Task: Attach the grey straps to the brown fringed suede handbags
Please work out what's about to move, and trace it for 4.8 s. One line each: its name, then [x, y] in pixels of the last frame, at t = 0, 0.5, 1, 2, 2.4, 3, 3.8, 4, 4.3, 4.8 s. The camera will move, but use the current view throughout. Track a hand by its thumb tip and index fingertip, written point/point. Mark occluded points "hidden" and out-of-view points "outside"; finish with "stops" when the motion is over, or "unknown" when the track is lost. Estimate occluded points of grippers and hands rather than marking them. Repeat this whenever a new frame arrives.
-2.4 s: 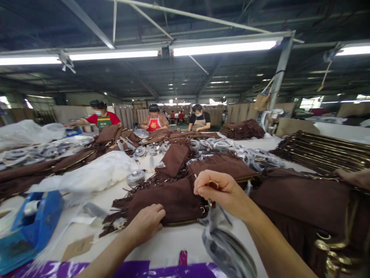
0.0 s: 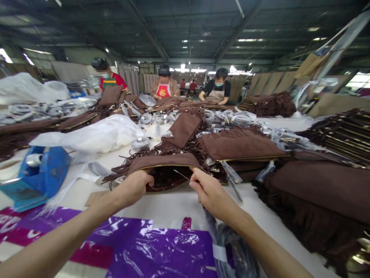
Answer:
brown fringed suede handbag: [164, 168] [162, 162] [164, 157] [163, 162] [166, 162] [168, 164] [169, 164] [170, 163] [170, 162] [165, 159]
coiled grey strap in plastic wrap: [234, 253] [182, 211] [182, 209] [176, 207] [171, 202] [170, 198] [167, 191] [168, 191] [169, 190] [161, 191]
left hand: [141, 187]/[151, 191] [146, 174]/[150, 174] [145, 161]/[148, 157] [141, 163]/[146, 156] [142, 166]/[148, 158] [141, 168]/[151, 155] [140, 168]/[150, 170] [137, 171]/[143, 174] [146, 163]/[145, 173] [150, 158]/[153, 170]
right hand: [193, 182]/[194, 188] [162, 160]/[161, 163] [164, 163]/[163, 165] [158, 169]/[155, 169] [151, 170]/[149, 169] [151, 170]/[148, 175] [150, 168]/[153, 173] [151, 166]/[154, 171] [152, 167]/[153, 171] [156, 150]/[152, 149]

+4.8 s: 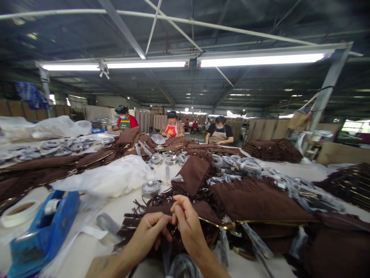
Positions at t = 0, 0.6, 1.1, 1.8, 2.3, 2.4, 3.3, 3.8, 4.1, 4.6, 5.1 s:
brown fringed suede handbag: [185, 218] [180, 214] [181, 216] [182, 216] [181, 216] [181, 216] [185, 221] [178, 220] [172, 216] [168, 225] [169, 247]
coiled grey strap in plastic wrap: [182, 267] [178, 259] [178, 262] [178, 267] [179, 269] [179, 270] outside [182, 236] hidden hidden hidden
left hand: [170, 216]/[171, 231] [168, 214]/[167, 231] [168, 216]/[167, 232] [169, 218]/[166, 222] [167, 221]/[163, 232] [167, 222]/[162, 232] [165, 232]/[166, 232] [149, 239]/[164, 236] [140, 232]/[159, 229] [169, 260]/[175, 254] outside
right hand: [176, 206]/[171, 203] [172, 213]/[171, 213] [166, 217]/[165, 220] [170, 214]/[170, 216] [168, 217]/[168, 221] [167, 217]/[167, 222] outside [187, 244]/[187, 242] [204, 232]/[197, 230] [217, 248]/[208, 244] outside

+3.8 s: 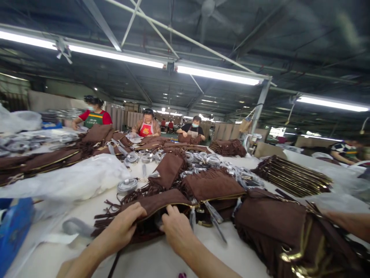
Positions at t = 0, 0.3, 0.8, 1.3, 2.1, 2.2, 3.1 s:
brown fringed suede handbag: [156, 208] [151, 207] [147, 215] [149, 229] [163, 224] [160, 228] [159, 191]
left hand: [130, 229]/[144, 223] [120, 226]/[138, 220] [149, 240]/[154, 235] [187, 261]/[190, 250] [110, 212]/[113, 208] [101, 218]/[102, 191] [145, 167]/[143, 169]
right hand: [164, 227]/[164, 226] [178, 214]/[172, 214] [188, 224]/[181, 223] [193, 268]/[184, 244] [200, 231]/[198, 220] [200, 226]/[195, 219] [202, 164]/[198, 164]

